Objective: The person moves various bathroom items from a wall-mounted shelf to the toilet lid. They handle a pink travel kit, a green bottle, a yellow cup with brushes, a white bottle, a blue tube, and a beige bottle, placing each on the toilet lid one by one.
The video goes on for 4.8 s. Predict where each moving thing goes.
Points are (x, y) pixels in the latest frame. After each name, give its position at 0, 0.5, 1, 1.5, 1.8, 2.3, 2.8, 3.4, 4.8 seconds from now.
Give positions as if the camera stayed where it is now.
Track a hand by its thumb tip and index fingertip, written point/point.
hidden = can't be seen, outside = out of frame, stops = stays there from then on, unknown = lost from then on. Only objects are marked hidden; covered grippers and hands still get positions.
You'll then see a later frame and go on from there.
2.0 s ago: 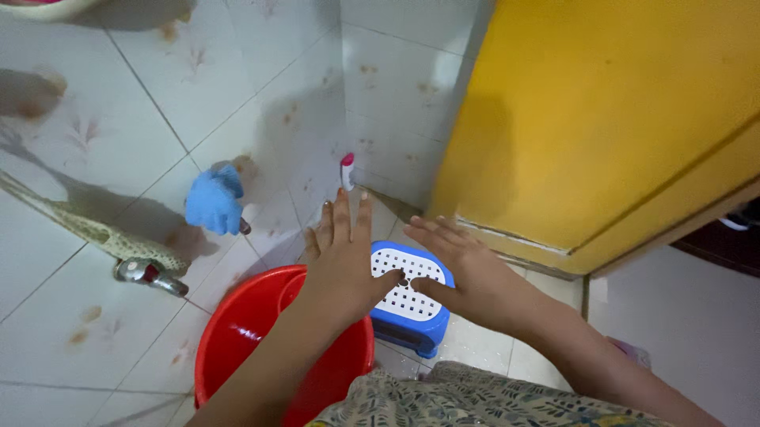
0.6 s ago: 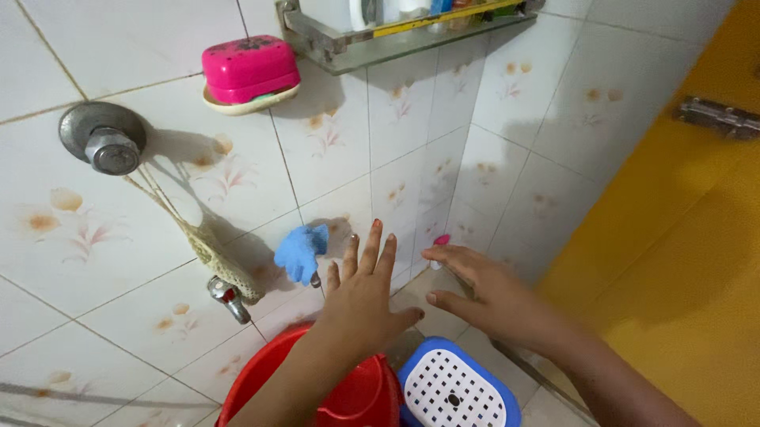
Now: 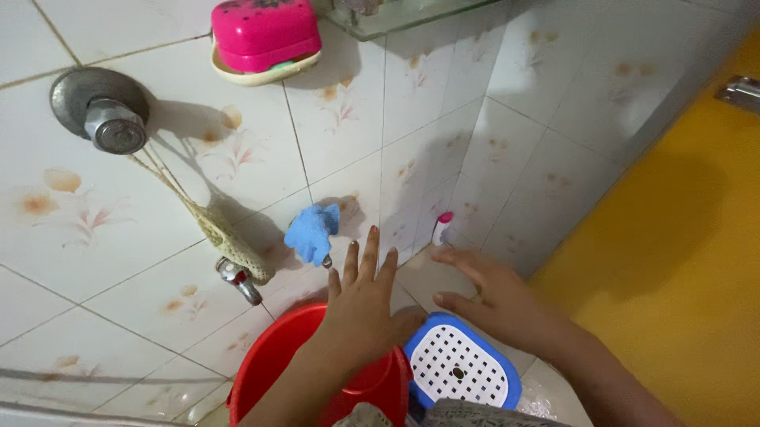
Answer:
left hand: (420, 323)/(390, 250) (410, 320)/(371, 260) (402, 281)/(368, 213) (452, 93)/(431, 17) (448, 46)/outside outside outside outside outside
right hand: (434, 299)/(430, 254) (406, 312)/(402, 269) (418, 271)/(412, 232) (453, 104)/(447, 63) (468, 28)/outside outside outside outside outside

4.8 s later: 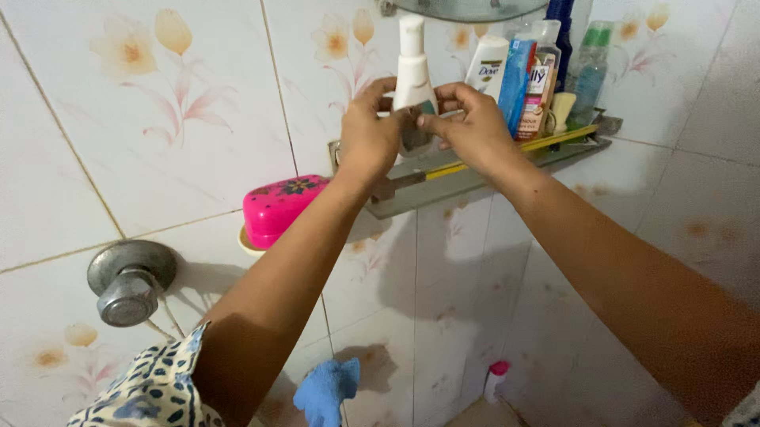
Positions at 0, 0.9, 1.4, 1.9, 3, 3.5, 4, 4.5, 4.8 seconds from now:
white bottle with teal label: (413, 88) (415, 216) (422, 310) (445, 417) outside hidden hidden hidden hidden
left hand: (407, 109)/(404, 80) (397, 249)/(412, 208) (402, 353)/(415, 309) outside/(437, 412) outside unknown
right hand: (421, 121)/(429, 100) (418, 255)/(422, 237) (424, 364)/(427, 337) outside/(450, 426) outside unknown

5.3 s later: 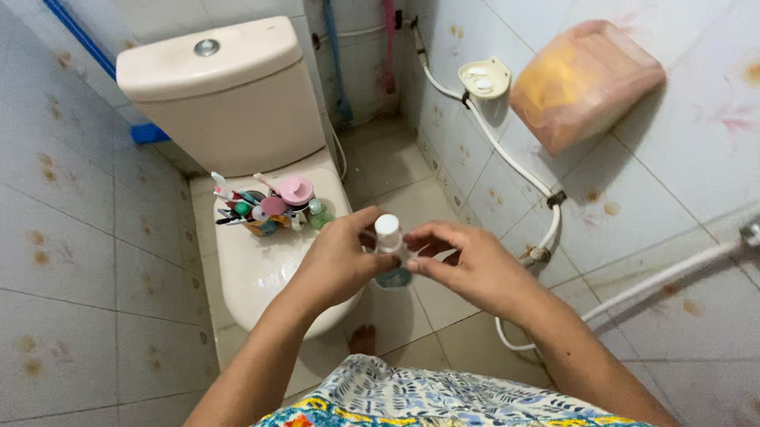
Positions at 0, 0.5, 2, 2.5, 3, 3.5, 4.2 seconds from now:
white bottle with teal label: (389, 249) (313, 243) (293, 224) (288, 217) stops
left hand: (396, 260)/(389, 235) (324, 250)/(315, 238) (304, 230)/(286, 225) (313, 229)/(276, 232) (358, 234)/(331, 196) (400, 241)/(382, 188) (530, 330)/(516, 264)
right hand: (411, 267)/(405, 244) (323, 236)/(326, 228) (332, 217)/(335, 216) (336, 225)/(338, 222) (357, 240)/(360, 230) (414, 250)/(417, 237) (555, 327)/(552, 298)

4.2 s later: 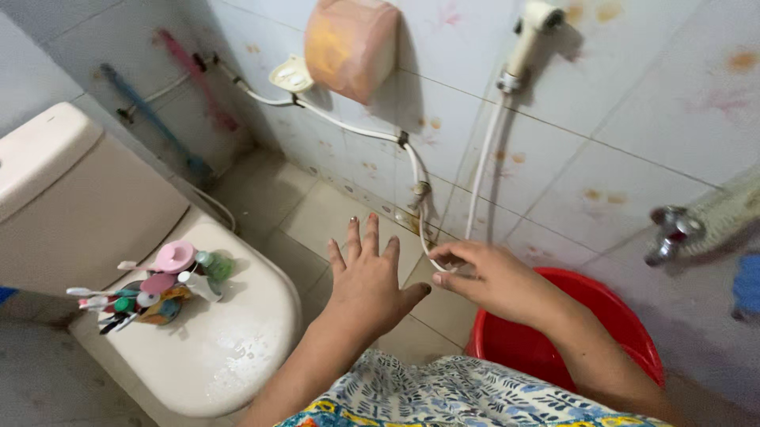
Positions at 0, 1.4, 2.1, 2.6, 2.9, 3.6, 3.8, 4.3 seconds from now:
left hand: (424, 293)/(390, 240) (593, 285)/(605, 218) (735, 322)/outside outside outside unknown
right hand: (433, 282)/(428, 255) (659, 298)/(648, 287) outside outside outside unknown

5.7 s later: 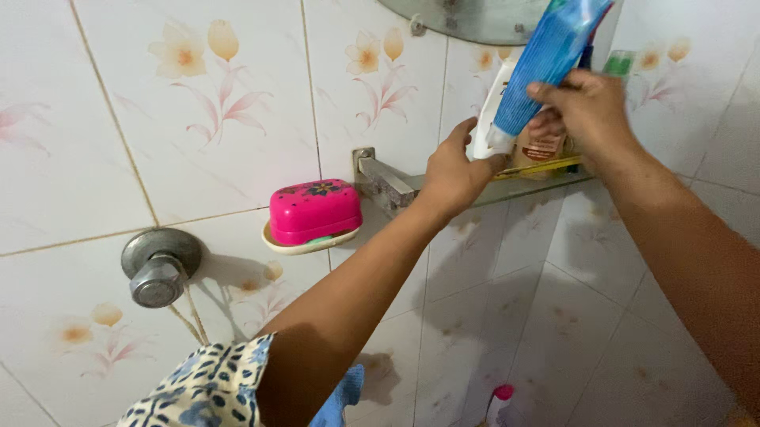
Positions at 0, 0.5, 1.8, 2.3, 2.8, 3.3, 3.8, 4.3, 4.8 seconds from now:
blue Colgate toothpaste tube: (545, 65) (517, 81) (332, 287) (267, 349) (264, 391) outside outside outside hidden
left hand: (508, 159)/(474, 119) (493, 167)/(453, 117) (321, 358)/(310, 305) outside/(252, 379) outside/(266, 404) outside outside outside unknown
right hand: (535, 87)/(534, 91) (508, 108)/(506, 112) (349, 357)/(338, 319) outside/(272, 381) (279, 414)/(276, 395) outside/(258, 393) outside outside unknown

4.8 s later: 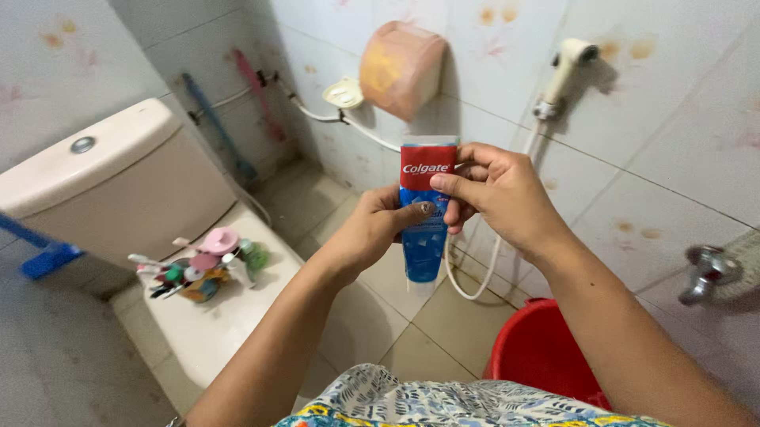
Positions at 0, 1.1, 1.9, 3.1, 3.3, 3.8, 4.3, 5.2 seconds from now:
blue Colgate toothpaste tube: (425, 211) (253, 256) (211, 281) (213, 266) (209, 259) stops
left hand: (426, 208)/(435, 208) (251, 252)/(245, 247) (202, 282)/(207, 271) (210, 264)/(203, 267) (200, 260)/(183, 257) (271, 238)/(266, 225) (349, 240)/(346, 209) (479, 237)/(475, 192)
right hand: (439, 180)/(432, 170) (254, 232)/(254, 233) (195, 252)/(205, 249) (203, 249)/(213, 244) (210, 244)/(215, 240) (261, 236)/(268, 228) (377, 233)/(387, 210) (573, 275)/(590, 253)

